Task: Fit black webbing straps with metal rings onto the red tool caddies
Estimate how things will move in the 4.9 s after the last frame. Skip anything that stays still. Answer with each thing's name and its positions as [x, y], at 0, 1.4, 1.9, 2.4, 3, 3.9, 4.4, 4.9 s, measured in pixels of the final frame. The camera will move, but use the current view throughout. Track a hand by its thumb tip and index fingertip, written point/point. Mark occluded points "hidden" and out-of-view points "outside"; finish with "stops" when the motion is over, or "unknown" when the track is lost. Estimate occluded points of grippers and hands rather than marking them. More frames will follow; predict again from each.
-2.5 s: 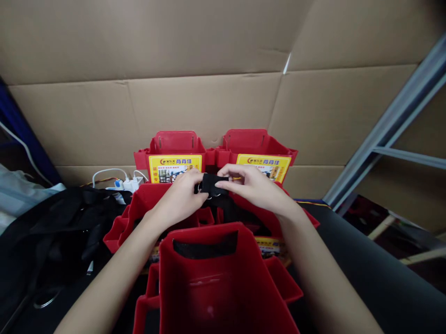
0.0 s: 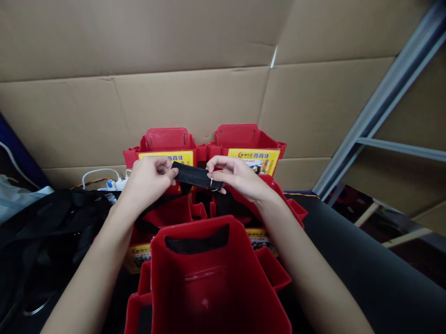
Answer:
red tool caddy with yellow label: [208, 281] [208, 281] [208, 281] [208, 281] [208, 281] [200, 315] outside outside
black webbing strap with metal rings: [199, 177] [194, 178] [195, 183] [195, 183] [195, 166] [223, 297] [202, 268] [208, 282]
left hand: [176, 169]/[170, 176] [187, 187]/[184, 173] [183, 189]/[179, 181] [183, 192]/[180, 182] [159, 150]/[159, 156] outside/[184, 296] [157, 243]/[176, 254] outside
right hand: [211, 173]/[212, 172] [209, 174]/[209, 180] [207, 180]/[207, 184] [209, 176]/[209, 181] [236, 174]/[221, 164] [239, 284]/[204, 276] [226, 295]/[224, 320] [269, 213]/[266, 217]

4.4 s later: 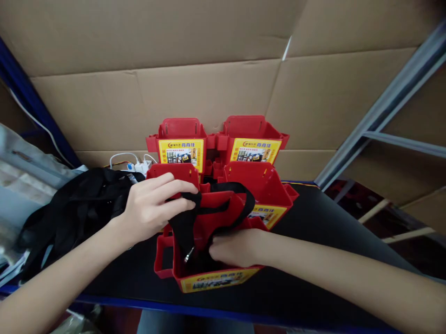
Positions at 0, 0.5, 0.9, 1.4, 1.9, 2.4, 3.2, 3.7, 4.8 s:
red tool caddy with yellow label: [210, 243] [212, 255] [212, 255] [212, 255] [212, 255] [212, 255] [212, 255] [209, 259] [282, 275]
black webbing strap with metal rings: [209, 223] [213, 228] [217, 218] [211, 222] [211, 206] [233, 218] [216, 224] [215, 227] [281, 240]
left hand: [182, 198]/[193, 207] [176, 255]/[205, 280] [205, 195]/[193, 181] [201, 207]/[194, 207] [202, 213]/[201, 214] [194, 214]/[201, 214] [195, 216]/[201, 218] [184, 263]/[197, 246] [265, 312]/[257, 312]
right hand: [225, 247]/[223, 261] [261, 186]/[260, 191] [233, 189]/[222, 180] [230, 250]/[221, 238] [214, 213]/[225, 192] [234, 189]/[221, 181] [233, 244]/[216, 249] [245, 274]/[218, 242] unknown

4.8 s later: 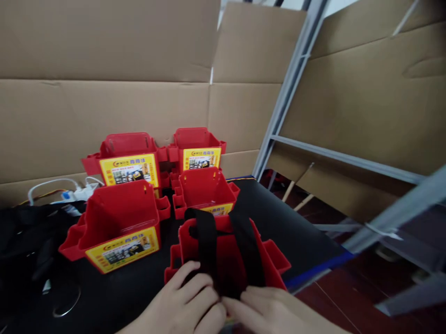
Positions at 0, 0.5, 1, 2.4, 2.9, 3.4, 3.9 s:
red tool caddy with yellow label: [226, 269] [273, 205] [244, 175] [231, 179] stops
black webbing strap with metal rings: [223, 237] [272, 179] [243, 157] [240, 161] stops
red tool caddy with yellow label: [204, 195] [204, 195] [204, 195] [204, 195] [205, 200] [194, 226] [173, 275]
black webbing strap with metal rings: hidden hidden hidden hidden hidden [46, 263] [19, 269]
left hand: [220, 311]/[215, 314] [194, 295]/[204, 293] [191, 296]/[204, 289] [165, 279]/[182, 259] [153, 275]/[164, 265] [59, 272]/[44, 275] [28, 260]/[27, 250]

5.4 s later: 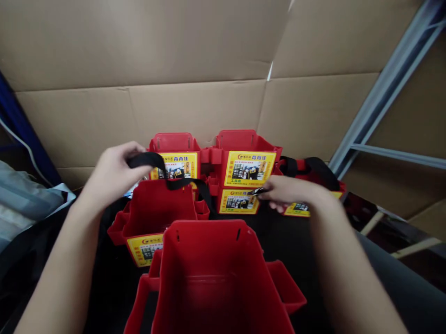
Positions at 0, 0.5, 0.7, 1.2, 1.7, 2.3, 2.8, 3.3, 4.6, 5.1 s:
black webbing strap with metal rings: [174, 180] [200, 190] [206, 158] [203, 191] [205, 178] [234, 196] [241, 207] [239, 207] [174, 252] [231, 230]
left hand: [149, 162]/[145, 159] [199, 187]/[193, 178] [165, 170]/[168, 170] [200, 190]/[200, 191] [177, 180]/[174, 187] [215, 206]/[215, 203] [209, 227]/[198, 232] [209, 227]/[196, 231] [129, 268]/[157, 242] [222, 239]/[213, 239]

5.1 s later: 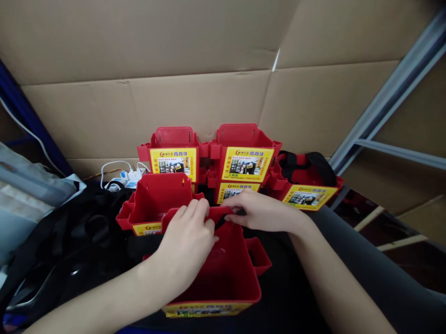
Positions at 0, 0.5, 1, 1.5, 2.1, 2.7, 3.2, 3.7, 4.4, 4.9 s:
red tool caddy with yellow label: [209, 263] [201, 267] [219, 258] [218, 270] [213, 260] [213, 260] [213, 260] [213, 260] [213, 260] [208, 262]
black webbing strap with metal rings: [222, 221] [122, 246] [131, 222] [233, 270] [232, 272] [211, 205] [226, 277] [170, 272] stops
right hand: [229, 216]/[230, 220] [225, 219]/[236, 226] [230, 221]/[217, 198] [201, 229]/[180, 202] [201, 210]/[202, 211] [223, 208]/[209, 206] [215, 217]/[211, 218] [193, 230]/[198, 240] [186, 232]/[192, 241] [193, 214]/[185, 204]

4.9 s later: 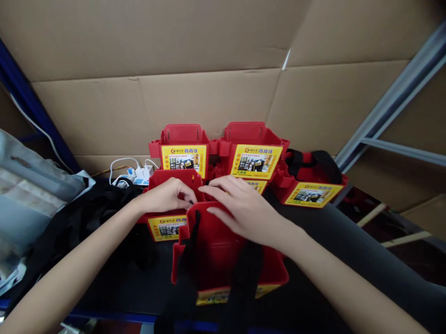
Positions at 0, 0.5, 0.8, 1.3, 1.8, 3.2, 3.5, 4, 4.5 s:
black webbing strap with metal rings: [187, 264] [203, 239] [175, 191] [175, 189] [167, 192] [222, 160] [213, 177] [224, 168] [203, 149]
left hand: [190, 202]/[196, 205] [179, 195]/[190, 187] [152, 163]/[155, 161] [154, 167]/[160, 163] [130, 171]/[132, 168] [182, 171]/[202, 177] [173, 176]/[190, 185] [215, 170]/[216, 177] [195, 158]/[196, 164]
right hand: [210, 209]/[201, 199] [217, 202]/[204, 200] [219, 203]/[205, 201] [218, 204]/[204, 200] [234, 210]/[215, 198] [221, 187]/[214, 156] [230, 181]/[224, 185] [232, 179]/[229, 177] unknown

